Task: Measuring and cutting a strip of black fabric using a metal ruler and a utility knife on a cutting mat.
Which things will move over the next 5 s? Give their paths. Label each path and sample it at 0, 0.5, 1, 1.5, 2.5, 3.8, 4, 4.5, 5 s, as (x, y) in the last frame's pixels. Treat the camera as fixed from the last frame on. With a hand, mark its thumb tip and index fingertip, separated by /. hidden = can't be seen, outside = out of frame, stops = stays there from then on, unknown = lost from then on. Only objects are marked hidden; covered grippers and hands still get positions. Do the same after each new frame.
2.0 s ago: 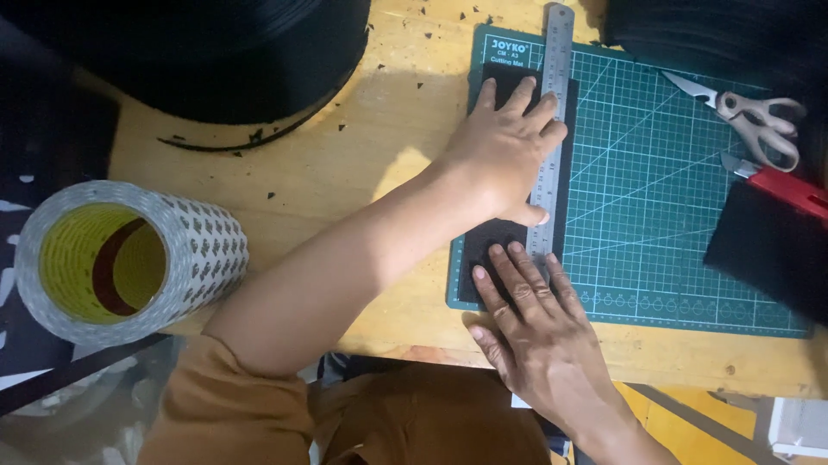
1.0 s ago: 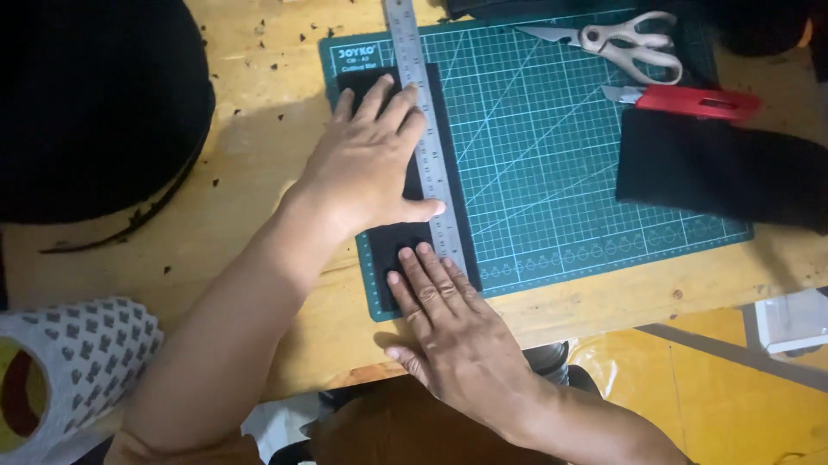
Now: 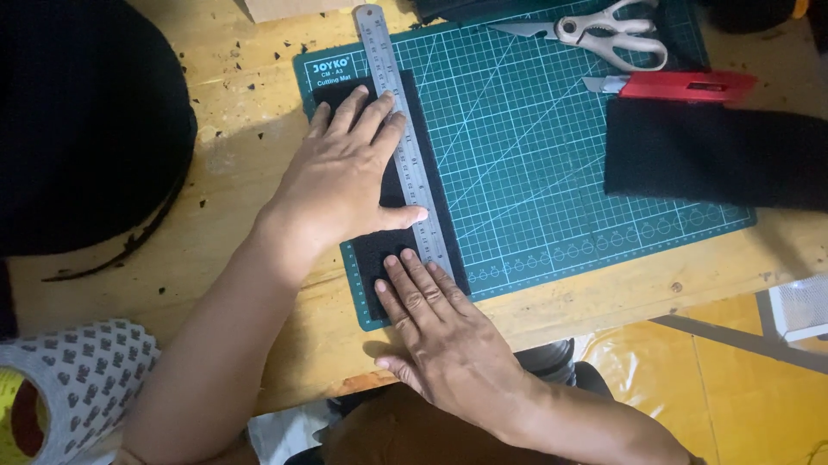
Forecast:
left hand: (425, 217)/(403, 116) (428, 218)/(403, 116) (428, 218)/(402, 115) (426, 218)/(402, 114) (430, 215)/(403, 114) (436, 219)/(407, 134) (436, 239)/(407, 133) (432, 245)/(406, 142) (439, 238)/(410, 122)
right hand: (374, 360)/(377, 282) (420, 425)/(424, 336) (432, 407)/(442, 344) (436, 401)/(443, 345) (450, 361)/(431, 314) (456, 355)/(434, 321) (453, 358)/(433, 319) (520, 279)/(515, 257) (698, 99)/(686, 62)

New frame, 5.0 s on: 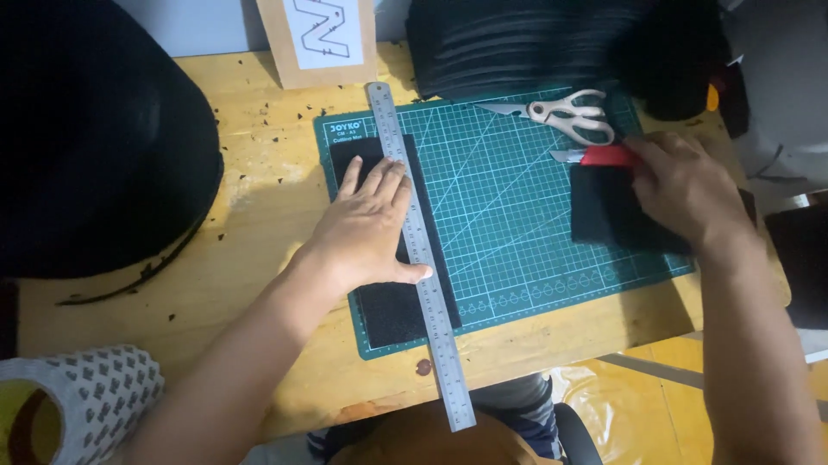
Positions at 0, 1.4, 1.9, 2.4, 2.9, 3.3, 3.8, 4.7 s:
red utility knife: (613, 155) (439, 191) (421, 176) (413, 171) stops
right hand: (638, 170)/(627, 142) (432, 226)/(445, 188) (424, 212)/(428, 166) (420, 206)/(422, 163) (412, 206)/(417, 159) (413, 208)/(416, 160) (415, 211)/(416, 163) (417, 223)/(416, 172)

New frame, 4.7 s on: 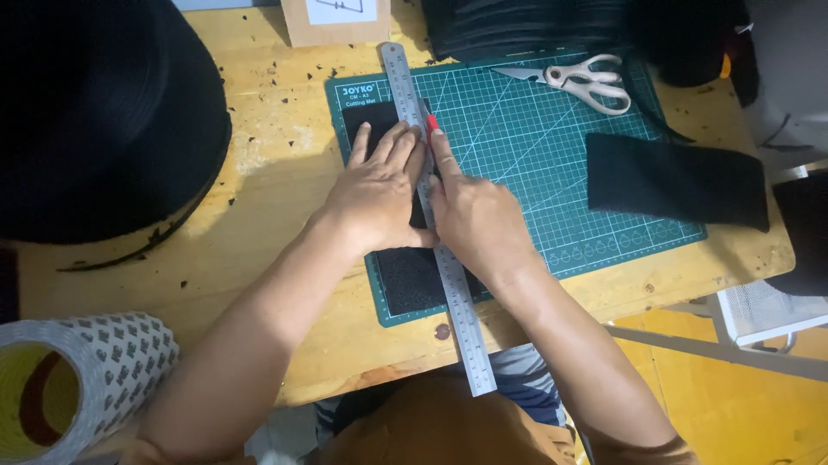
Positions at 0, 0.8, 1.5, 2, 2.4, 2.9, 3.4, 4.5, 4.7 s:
red utility knife: (433, 132) (445, 161) (447, 177) (452, 196) (455, 213) (466, 246) (470, 266) (489, 329) (492, 340)
right hand: (440, 187)/(438, 134) (453, 215)/(449, 163) (457, 234)/(453, 181) (451, 250)/(457, 198) (455, 266)/(461, 215) (466, 300)/(474, 245) (471, 326)/(479, 271) (491, 396)/(499, 338) (494, 403)/(499, 350)

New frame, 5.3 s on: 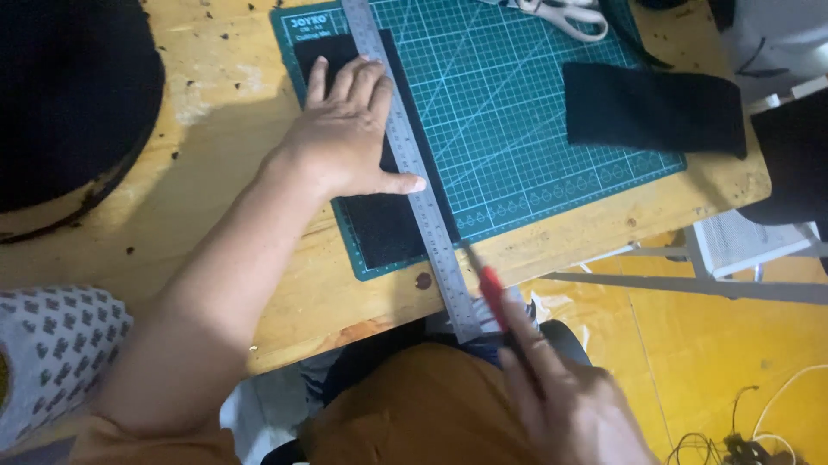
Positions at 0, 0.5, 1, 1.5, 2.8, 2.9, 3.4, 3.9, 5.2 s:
red utility knife: (494, 296) (414, 67) (396, 58) (397, 58) (404, 87) (406, 93) (414, 120) (425, 134) (429, 162)
right hand: (499, 358)/(504, 286) (426, 114)/(421, 53) (410, 99)/(407, 46) (411, 100)/(410, 49) (418, 139)/(412, 85) (417, 146)/(413, 91) (418, 174)/(421, 114) (431, 174)/(441, 113) (433, 214)/(438, 155)

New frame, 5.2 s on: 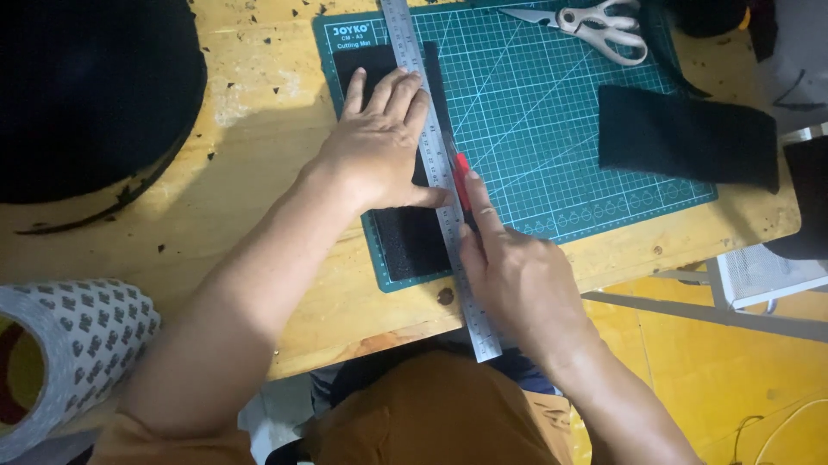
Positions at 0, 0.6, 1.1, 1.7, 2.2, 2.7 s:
red utility knife: (463, 182) (470, 213) (477, 238) (489, 280) (499, 311) (594, 273)
right hand: (464, 234)/(472, 175) (472, 268)/(481, 207) (482, 298)/(489, 237) (492, 343)/(503, 279) (500, 375)/(511, 313) (595, 337)/(617, 270)

